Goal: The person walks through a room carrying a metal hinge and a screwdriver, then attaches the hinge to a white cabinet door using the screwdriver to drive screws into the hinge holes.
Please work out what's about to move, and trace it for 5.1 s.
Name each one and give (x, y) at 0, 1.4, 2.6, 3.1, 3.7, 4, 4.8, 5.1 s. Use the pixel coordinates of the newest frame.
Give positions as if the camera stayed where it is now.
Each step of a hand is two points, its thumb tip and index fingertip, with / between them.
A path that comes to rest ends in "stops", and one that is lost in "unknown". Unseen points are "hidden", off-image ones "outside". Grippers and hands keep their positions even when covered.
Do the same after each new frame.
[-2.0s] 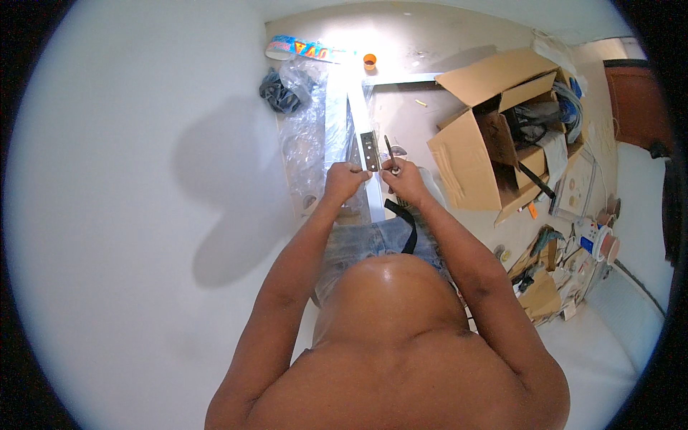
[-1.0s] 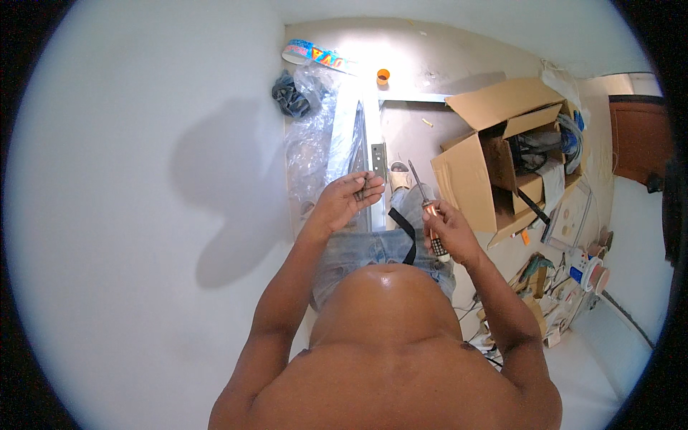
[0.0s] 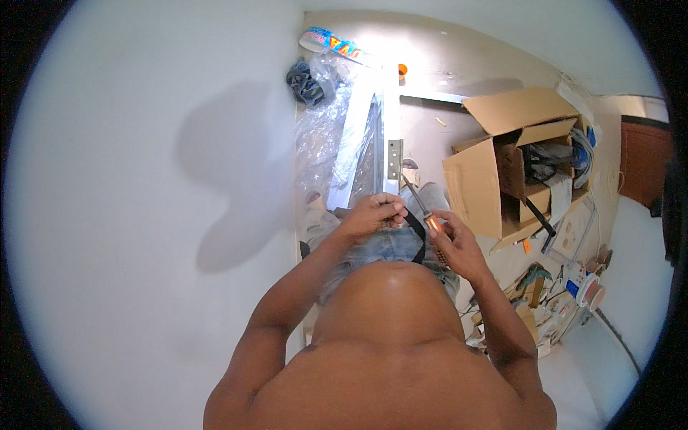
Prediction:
orange and black handled screwdriver: (430, 219) (426, 213) (421, 204) (419, 199) (408, 177) (407, 179) (406, 183) (406, 185)
left hand: (398, 205)/(402, 204) (396, 182)/(407, 183) (395, 180)/(404, 182) (394, 181)/(404, 182) (408, 190)/(404, 172) (405, 190)/(403, 181) (409, 190)/(408, 174) (407, 183)/(404, 180)
right hand: (433, 237)/(435, 219) (433, 240)/(434, 217) (429, 230)/(429, 208) (427, 224)/(425, 202) (411, 204)/(408, 187) (381, 201)/(392, 145) (379, 187)/(381, 157) (419, 202)/(421, 183)

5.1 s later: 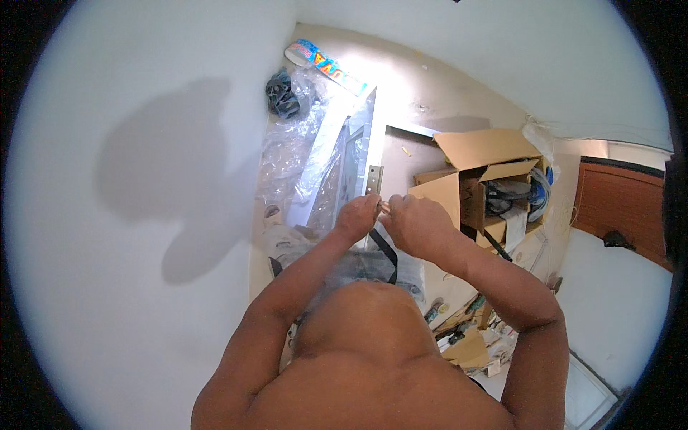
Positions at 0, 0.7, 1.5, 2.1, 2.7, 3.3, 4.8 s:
orange and black handled screwdriver: (386, 209) (389, 206) (391, 204) (402, 204) (393, 200) stops
left hand: (378, 207)/(375, 204) (382, 203)/(378, 200) (385, 206)/(382, 202) (386, 204)/(382, 196) (378, 204)/(362, 199) stops
right hand: (398, 226)/(400, 208) (395, 225)/(403, 208) (399, 231)/(395, 202) (404, 215)/(422, 202) (406, 217)/(411, 200) (414, 220)/(419, 212) (408, 212)/(408, 203)

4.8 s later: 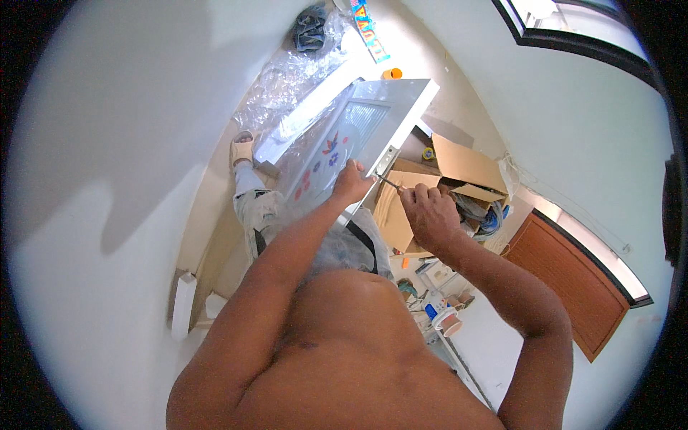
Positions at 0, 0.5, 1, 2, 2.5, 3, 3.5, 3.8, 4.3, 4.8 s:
right hand: (410, 204)/(413, 196) (407, 207)/(414, 196) (405, 196)/(417, 204) (409, 208)/(417, 204) (409, 203)/(415, 193) (414, 203)/(415, 193) (417, 208)/(420, 198) (403, 200)/(413, 202) (403, 193)/(414, 203) (404, 192)/(412, 199)

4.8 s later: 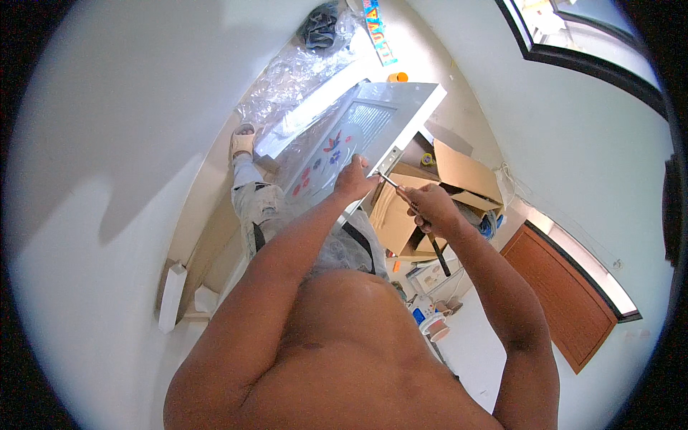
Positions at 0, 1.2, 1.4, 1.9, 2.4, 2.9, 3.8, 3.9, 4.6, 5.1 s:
orange and black handled screwdriver: (403, 195) (400, 187) (395, 186) (430, 209) (400, 218) (398, 226) (394, 221) (394, 220) (395, 210) (398, 210)
left hand: (380, 180)/(361, 163) (377, 178)/(359, 164) (375, 177)/(357, 161) (344, 161)/(343, 161) (352, 161)/(349, 162) (363, 166)/(361, 169) (360, 168)/(361, 175) (361, 167)/(363, 174) (361, 163)/(365, 169) (363, 163)/(367, 169)
right hand: (406, 193)/(414, 201) (402, 188)/(413, 194) (396, 183)/(406, 192) (434, 215)/(437, 216) (405, 231)/(405, 226) (402, 240)/(399, 234) (388, 245)/(400, 228) (386, 244)/(399, 227) (383, 234)/(399, 217) (387, 232)/(402, 215)

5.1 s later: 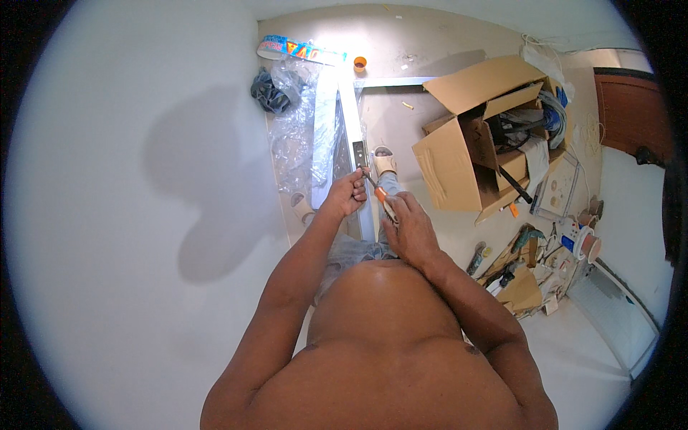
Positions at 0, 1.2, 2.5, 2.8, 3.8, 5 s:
orange and black handled screwdriver: (382, 197) (384, 177) hidden (374, 169) (372, 163) (366, 160)
left hand: (359, 169)/(367, 170) (379, 174)/(379, 161) (376, 165)/(378, 164) (376, 165)/(375, 164) (376, 164)/(362, 160) (377, 143)/(376, 141)
right hand: (387, 222)/(389, 198) (325, 181)/(336, 120) (376, 178)/(374, 167) (376, 167)/(386, 160) (386, 178)/(387, 163) (375, 173)/(371, 154)

